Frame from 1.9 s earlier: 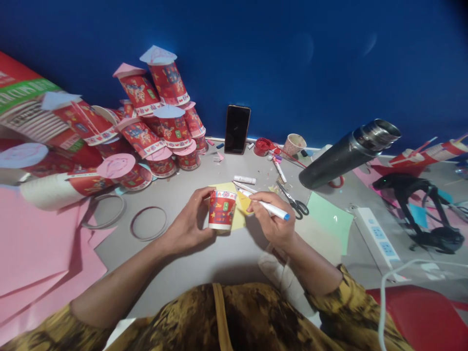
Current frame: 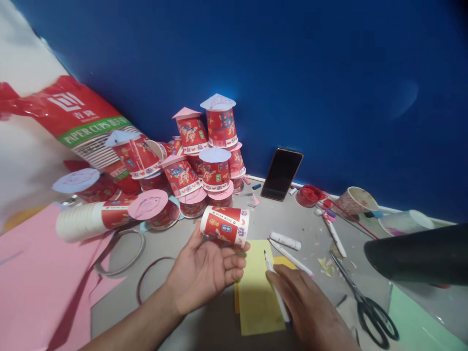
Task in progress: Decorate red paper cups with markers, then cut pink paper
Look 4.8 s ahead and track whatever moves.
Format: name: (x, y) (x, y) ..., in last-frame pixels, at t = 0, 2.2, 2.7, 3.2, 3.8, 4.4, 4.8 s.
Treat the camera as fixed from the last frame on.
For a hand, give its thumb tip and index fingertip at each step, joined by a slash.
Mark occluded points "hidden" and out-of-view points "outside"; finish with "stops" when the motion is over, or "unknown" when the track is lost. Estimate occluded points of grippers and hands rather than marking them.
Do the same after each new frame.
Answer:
red patterned paper cup: (224, 225) hidden (247, 285) (239, 275) (242, 269) (248, 284) (249, 285)
white marker with blue end: (276, 287) (287, 292) stops
white marker with red-stained tip: (334, 235) (334, 235) (334, 235) (330, 222) (342, 312) (331, 321) (332, 329)
right hand: (290, 299)/(265, 276) (342, 279)/(335, 279) (300, 255)/(302, 256) (338, 236)/(333, 224) (338, 325)/(317, 300) (331, 330)/(303, 303) (328, 331)/(306, 312)

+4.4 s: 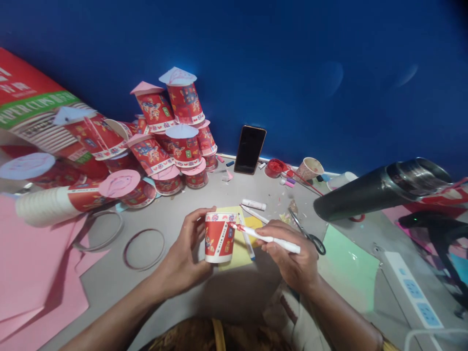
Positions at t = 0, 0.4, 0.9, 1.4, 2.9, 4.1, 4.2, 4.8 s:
white marker with red-stained tip: (267, 239) (267, 242) (270, 238) (272, 238) (269, 255) (271, 251) (268, 262) (264, 261)
right hand: (267, 244)/(253, 235) (266, 245)/(254, 238) (268, 240)/(256, 238) (269, 238)/(258, 237) (266, 252)/(252, 249) (266, 254)/(252, 251) (259, 264)/(247, 263) (262, 260)/(249, 258)

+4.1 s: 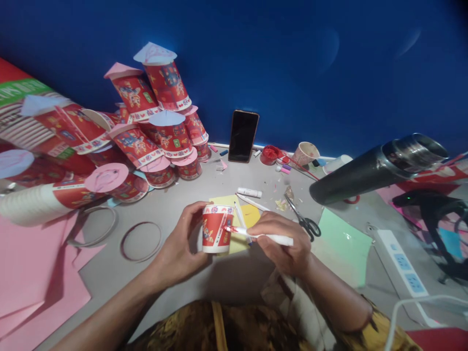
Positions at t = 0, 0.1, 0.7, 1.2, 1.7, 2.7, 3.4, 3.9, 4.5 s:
white marker with red-stained tip: (260, 235) (257, 246) (254, 244) (256, 234) (255, 240) (257, 230) (255, 241) (261, 225) (263, 224)
right hand: (259, 239)/(245, 237) (253, 249)/(240, 248) (255, 245)/(242, 244) (257, 236)/(249, 235) (255, 244)/(245, 243) (257, 232)/(251, 234) (254, 243)/(246, 245) (262, 224)/(255, 226) (263, 222)/(256, 224)

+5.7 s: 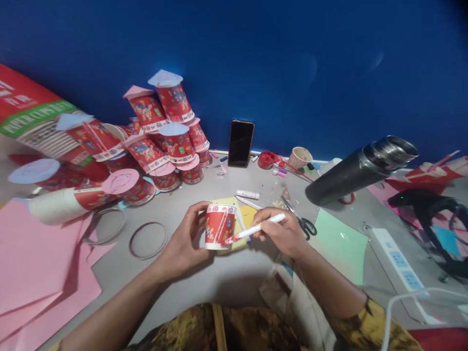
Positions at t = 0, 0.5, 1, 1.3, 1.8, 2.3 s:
red patterned paper cup: (220, 226) (213, 213) (213, 213) (214, 212) (213, 213) (216, 235)
white marker with red-stained tip: (257, 228) (255, 198) (255, 195) (254, 195) (254, 198) (272, 188)
left hand: (218, 249)/(211, 209) (211, 229)/(197, 193) (218, 228)/(204, 193) (220, 228)/(204, 193) (213, 226)/(201, 194) (196, 239)/(213, 203)
right hand: (255, 222)/(249, 226) (267, 198)/(261, 196) (258, 204)/(254, 200) (258, 203)/(254, 199) (258, 203)/(251, 198) (264, 198)/(259, 192)

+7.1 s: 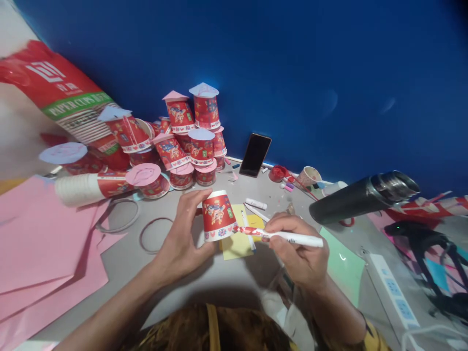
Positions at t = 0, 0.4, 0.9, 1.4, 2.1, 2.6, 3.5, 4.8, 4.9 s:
red patterned paper cup: (219, 215) (223, 216) (223, 216) (224, 216) (226, 216) (227, 217) (227, 221) stops
white marker with red-stained tip: (278, 236) (278, 238) (280, 236) (278, 236) (278, 235) (280, 233) (274, 244) stops
left hand: (213, 232)/(214, 193) (221, 231)/(221, 192) (222, 231)/(222, 193) (221, 231)/(222, 194) (216, 232)/(221, 194) (217, 233)/(223, 194) (224, 233)/(229, 198) (228, 235)/(230, 201) (228, 235)/(229, 201)
right hand: (269, 237)/(265, 234) (265, 239)/(263, 239) (268, 237)/(265, 237) (266, 237)/(264, 238) (268, 233)/(265, 236) (269, 231)/(266, 234) (262, 242)/(257, 246) (258, 240)/(255, 248) (260, 238)/(256, 246)

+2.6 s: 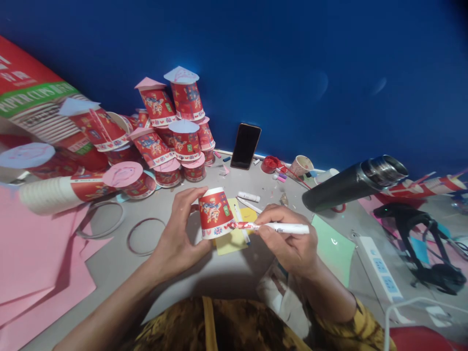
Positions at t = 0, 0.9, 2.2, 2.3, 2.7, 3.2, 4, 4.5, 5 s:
red patterned paper cup: (216, 214) (216, 218) (216, 221) (216, 221) (216, 221) (216, 222) (213, 224) (204, 224) (214, 226)
white marker with red-stained tip: (269, 227) (263, 239) (260, 239) (261, 238) (259, 238) (258, 236) (258, 238) (258, 233) (262, 230)
left hand: (207, 231)/(210, 191) (215, 230)/(217, 194) (219, 232)/(218, 197) (219, 232)/(218, 197) (219, 232)/(219, 197) (220, 232)/(218, 198) (219, 238)/(218, 202) (194, 246)/(195, 206) (204, 250)/(202, 205)
right hand: (258, 226)/(255, 230) (251, 238)/(245, 243) (248, 236)/(245, 245) (249, 234)/(246, 243) (247, 235)/(244, 245) (248, 233)/(244, 242) (247, 237)/(243, 242) (248, 232)/(244, 238) (251, 229)/(248, 235)

